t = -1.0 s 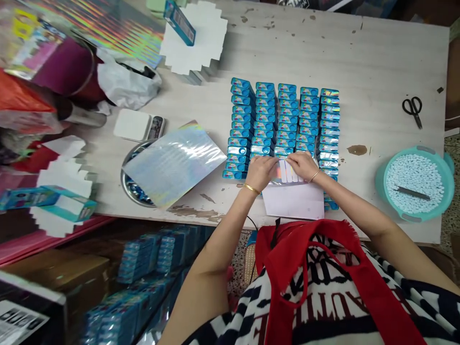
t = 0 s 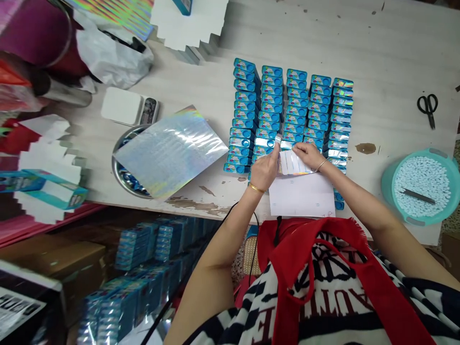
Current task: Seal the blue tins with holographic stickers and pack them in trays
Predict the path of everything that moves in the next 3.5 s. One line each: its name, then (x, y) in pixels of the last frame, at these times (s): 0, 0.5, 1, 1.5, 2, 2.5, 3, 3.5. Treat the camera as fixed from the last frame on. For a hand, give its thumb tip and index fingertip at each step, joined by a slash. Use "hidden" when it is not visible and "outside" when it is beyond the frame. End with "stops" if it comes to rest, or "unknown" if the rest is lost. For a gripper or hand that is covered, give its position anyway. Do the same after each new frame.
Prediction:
white-backed sticker sheet: (300, 186) (300, 182) (297, 175) (295, 159) stops
holographic sticker strip: (277, 141) (275, 129) (254, 146) (314, 178) (346, 191) (339, 181) (336, 181) (346, 183)
left hand: (276, 159)/(279, 144) (274, 155)/(273, 135) (268, 161)/(266, 140) (310, 178)/(290, 154) (344, 186)/(330, 167) (332, 181)/(326, 162) (331, 180)/(322, 160) (347, 187)/(341, 185)
right hand: (291, 149)/(299, 157) (289, 146)/(296, 154) (283, 129)/(292, 142) (332, 178)/(321, 179) (360, 190)/(349, 193) (345, 181)/(343, 185) (343, 184)/(338, 179) (361, 184)/(347, 182)

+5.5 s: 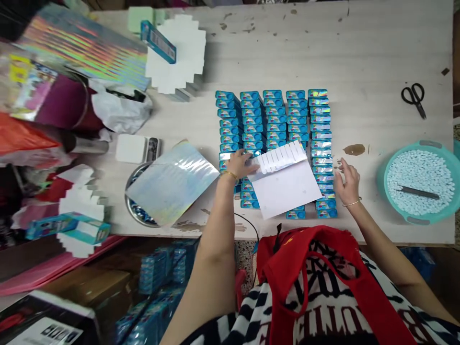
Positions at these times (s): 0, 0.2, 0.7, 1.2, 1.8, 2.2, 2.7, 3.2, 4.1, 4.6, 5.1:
white-backed sticker sheet: (285, 180) (285, 181) (297, 200) (302, 194) (297, 198) (281, 184) (288, 182) stops
holographic sticker strip: hidden hidden hidden (247, 152) (247, 159) (221, 193) (331, 223) (337, 222) (332, 206) (329, 204) (332, 210)
left hand: (256, 166)/(252, 158) (256, 171)/(255, 168) (258, 171)/(263, 167) (255, 176)/(248, 157) (250, 179)/(248, 160) (224, 197)/(182, 180) (317, 221)/(306, 199) (333, 219)/(321, 200) (324, 205)/(318, 189) (324, 205)/(317, 188) (329, 208)/(321, 197)
right hand: (336, 173)/(338, 157) (299, 169)/(295, 154) (264, 162)/(267, 169) (276, 156)/(278, 164) (261, 161)/(264, 168) (250, 158)/(253, 154) (344, 217)/(342, 218) (349, 218)/(346, 220) (338, 203)/(342, 205) (336, 202)/(338, 202) (341, 204)/(337, 197)

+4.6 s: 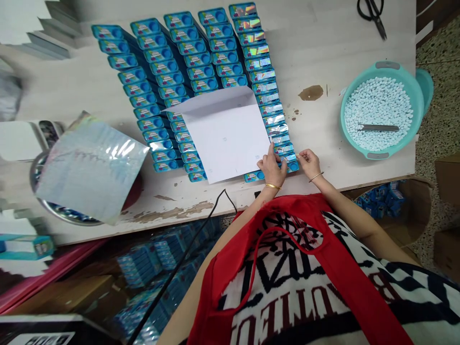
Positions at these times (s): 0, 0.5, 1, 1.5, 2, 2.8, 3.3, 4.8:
white-backed sticker sheet: (224, 133) (224, 133) (224, 133) (224, 133) (224, 133) (213, 139) (202, 147) (211, 119)
holographic sticker strip: (289, 158) (289, 161) (291, 167) (292, 167) (290, 167) hidden hidden hidden
left hand: (283, 160)/(272, 142) (285, 160)/(274, 149) (282, 167)/(280, 169) (285, 169)/(284, 171) (285, 168)/(280, 166) (186, 123)/(181, 115) (152, 117)/(161, 116) (250, 178)/(248, 181)
right hand: (296, 155)/(300, 155) (302, 155)/(299, 151) (299, 163)/(301, 169) (301, 163)/(300, 167) unknown

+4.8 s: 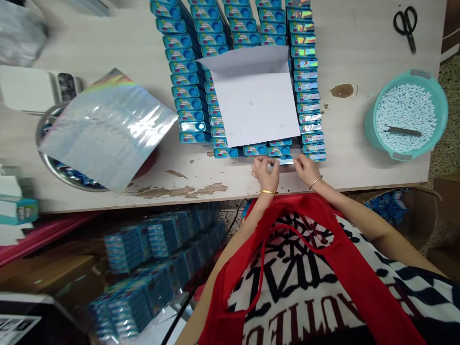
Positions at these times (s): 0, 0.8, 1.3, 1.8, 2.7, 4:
row of sealed blue tins: (307, 80) (307, 80) (307, 80) (305, 97) (325, 95) (341, 95)
left hand: (277, 162)/(275, 164) (279, 162)/(263, 158) (315, 165)/(306, 134) (320, 110)/(307, 86) (346, 113)/(333, 90) (340, 174)/(353, 151)
right hand: (293, 160)/(294, 164) (291, 165)/(288, 157) (319, 107)/(322, 95) (290, 24)/(292, 5) (318, 34)/(322, 19) (349, 159)/(358, 146)

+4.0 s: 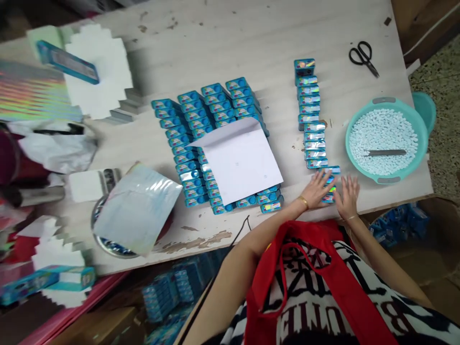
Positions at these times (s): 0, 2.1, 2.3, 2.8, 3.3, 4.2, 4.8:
holographic sticker sheet: (137, 209) (137, 209) (137, 209) (128, 213) (2, 260) outside (47, 322)
right hand: (335, 192)/(342, 177) (143, 243)/(146, 235) (137, 246)/(142, 236) (148, 240)/(154, 231) outside outside/(121, 280) (32, 270)/(97, 247)

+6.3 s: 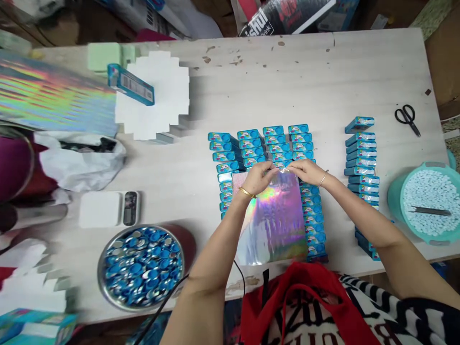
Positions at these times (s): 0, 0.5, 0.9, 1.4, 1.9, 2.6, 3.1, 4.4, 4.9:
holographic sticker sheet: (270, 218) (278, 205) (280, 202) (281, 202) (281, 204) (281, 204) (281, 204) (280, 204) (281, 200)
holographic sticker strip: hidden hidden hidden (303, 165) (301, 152) (301, 126) stops
left hand: (280, 169)/(275, 176) (287, 156)/(287, 152) (294, 154)/(297, 155) (301, 168)/(300, 170) (293, 149)/(286, 154) (292, 128)/(291, 130) (293, 132)/(283, 124) (295, 159)/(297, 161) (296, 159)/(293, 162)
right hand: (283, 168)/(291, 176) (293, 149)/(302, 161) (297, 145)/(304, 158) (300, 146)/(307, 160) (317, 147)/(306, 158) (308, 123)/(311, 130) (305, 128)/(303, 128) (300, 164)/(296, 155) (303, 161)/(297, 153)

